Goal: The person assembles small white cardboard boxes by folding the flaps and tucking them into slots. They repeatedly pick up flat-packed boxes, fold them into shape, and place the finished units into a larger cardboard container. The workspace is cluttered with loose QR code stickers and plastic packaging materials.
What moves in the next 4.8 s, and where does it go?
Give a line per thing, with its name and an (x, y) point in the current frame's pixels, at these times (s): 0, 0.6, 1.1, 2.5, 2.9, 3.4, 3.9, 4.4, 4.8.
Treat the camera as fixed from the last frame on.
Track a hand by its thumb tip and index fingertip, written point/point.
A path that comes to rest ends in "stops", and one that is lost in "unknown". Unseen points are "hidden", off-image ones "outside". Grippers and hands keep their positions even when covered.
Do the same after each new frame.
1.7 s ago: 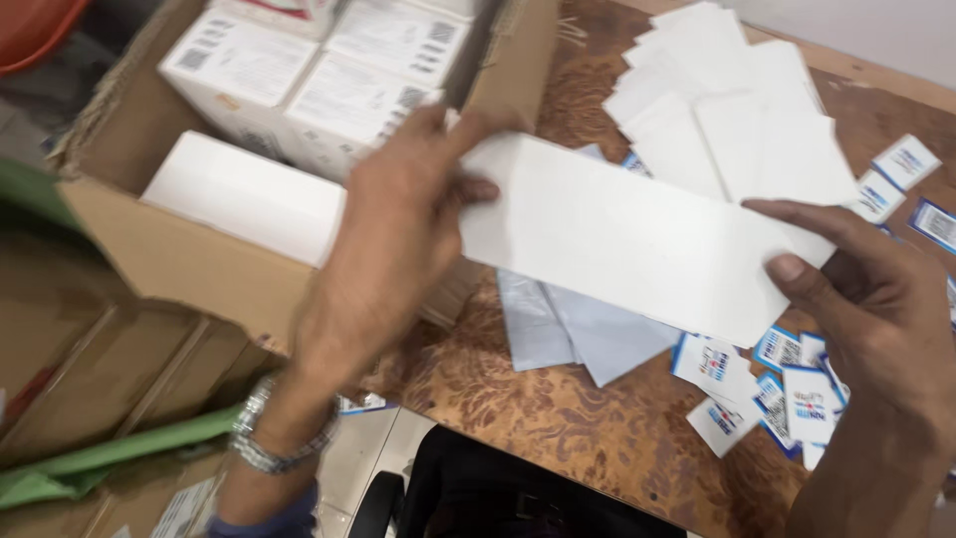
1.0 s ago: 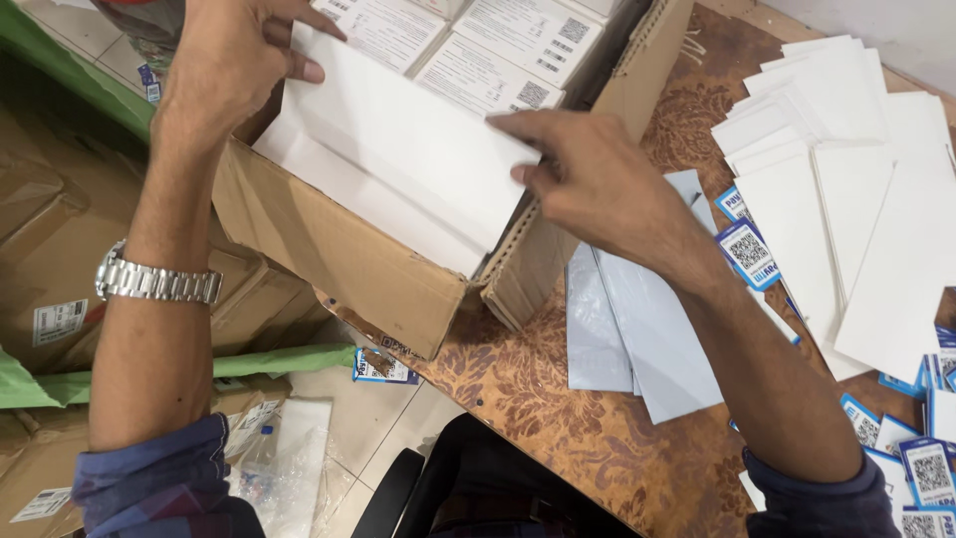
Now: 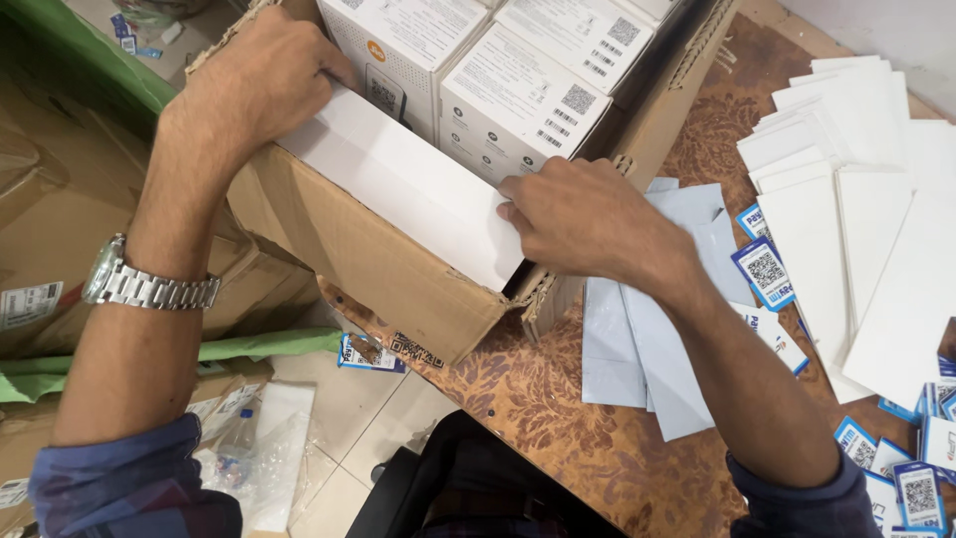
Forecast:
stack of white sheets: (905, 299) (905, 299) (930, 309) outside (877, 279) (803, 240) (802, 246) (802, 252) (802, 256)
glossy white sheet: hidden hidden hidden hidden hidden (887, 293) (901, 314) outside outside
left hand: (305, 79)/(358, 78) (330, 125)/(401, 72) (931, 321)/outside (954, 275)/(937, 254) (938, 289)/(918, 280) (866, 212)/(859, 191) (862, 216)/(859, 200) (858, 224)/(855, 208) (862, 227)/(857, 213)
right hand: (516, 213)/(531, 218) (750, 276)/(777, 233) (854, 374)/(939, 360) (916, 331)/(927, 316) (910, 327)/(906, 309) (846, 370)/(936, 353) (880, 383)/(925, 377) (954, 383)/outside outside

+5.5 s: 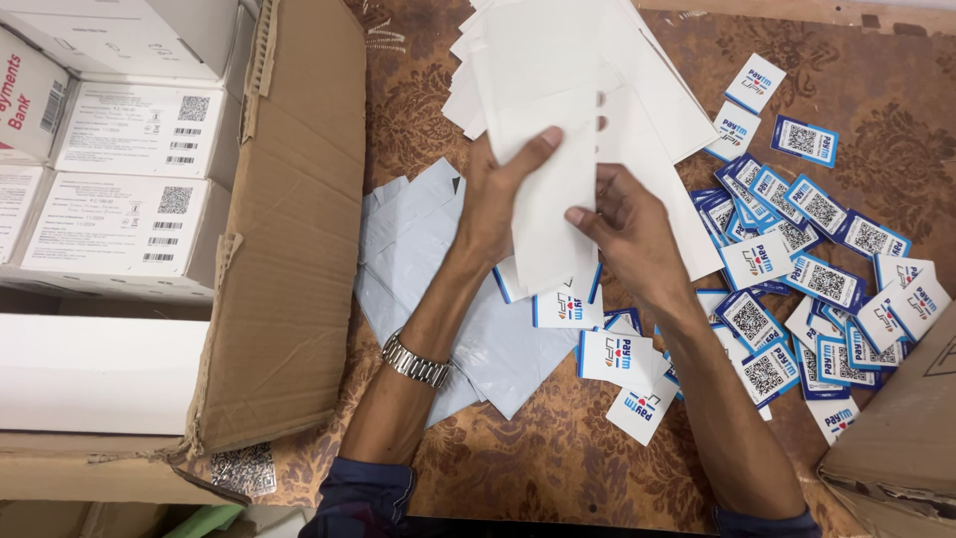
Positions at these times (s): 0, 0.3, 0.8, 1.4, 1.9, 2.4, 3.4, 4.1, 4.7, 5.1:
stack of white sheets: (547, 187) (569, 158) (511, 142) (517, 194) (600, 192) (168, 298) (20, 368) (41, 391) stops
glossy white sheet: (544, 149) (569, 159) (510, 142) (516, 195) (596, 196) (152, 309) (4, 377) hidden hidden hidden
stack of white sheets: hidden hidden hidden hidden hidden hidden (603, 174) (603, 174) (599, 154) (610, 144)
left hand: (556, 136)/(575, 111) (601, 179)/(610, 96) (472, 92)/(455, 37) (424, 158)/(432, 130) (408, 182)/(451, 74) outside outside outside (519, 127)/(550, 62) (506, 128)/(508, 86)
right hand: (571, 213)/(574, 179) (574, 207)/(584, 169) (596, 217)/(601, 173) (606, 268)/(581, 195) (713, 228)/(701, 143) (339, 310)/(307, 239) (85, 353)/(94, 329) (449, 225)/(457, 164) (591, 231)/(658, 154) (596, 221)/(676, 149)

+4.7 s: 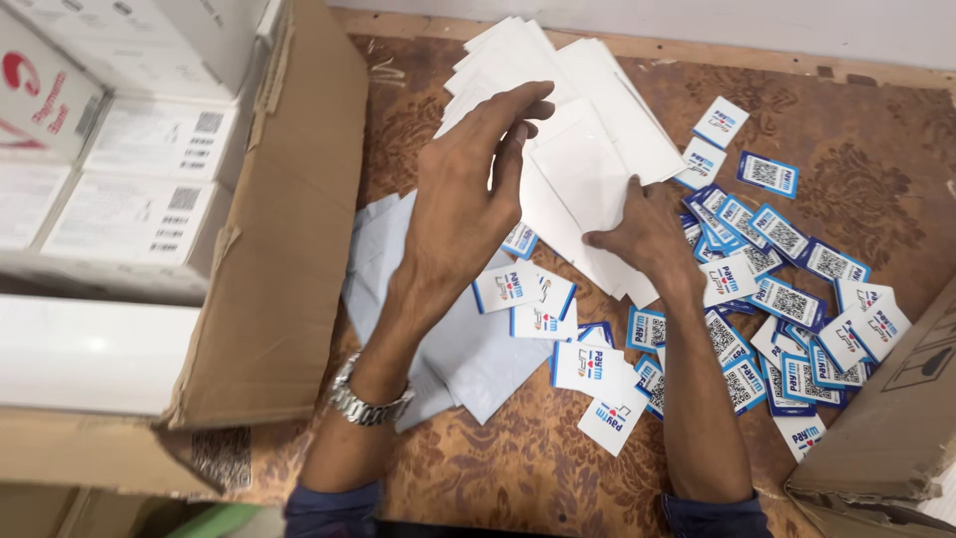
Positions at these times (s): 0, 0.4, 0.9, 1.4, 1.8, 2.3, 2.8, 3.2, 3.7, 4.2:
stack of white sheets: (590, 179) (599, 170) (554, 132) (581, 133) (605, 129) (554, 164) (563, 183) (545, 210) (544, 212) (564, 186)
left hand: (520, 132)/(544, 82) (509, 148)/(512, 114) (543, 140)/(548, 131) (540, 139)/(548, 132) (569, 141)/(569, 117) (533, 132)/(530, 110) (462, 150)/(457, 109) (485, 183)/(461, 132) (489, 184)/(483, 155) (521, 173)/(511, 123)
right hand: (584, 246)/(642, 181) (587, 237)/(657, 176) (553, 219)/(617, 149) (607, 157)/(614, 148) (611, 145)/(620, 131) (554, 195)/(588, 143) (594, 211)/(609, 169) (567, 251)/(595, 193) (576, 245)/(601, 167) (614, 207)/(614, 177)

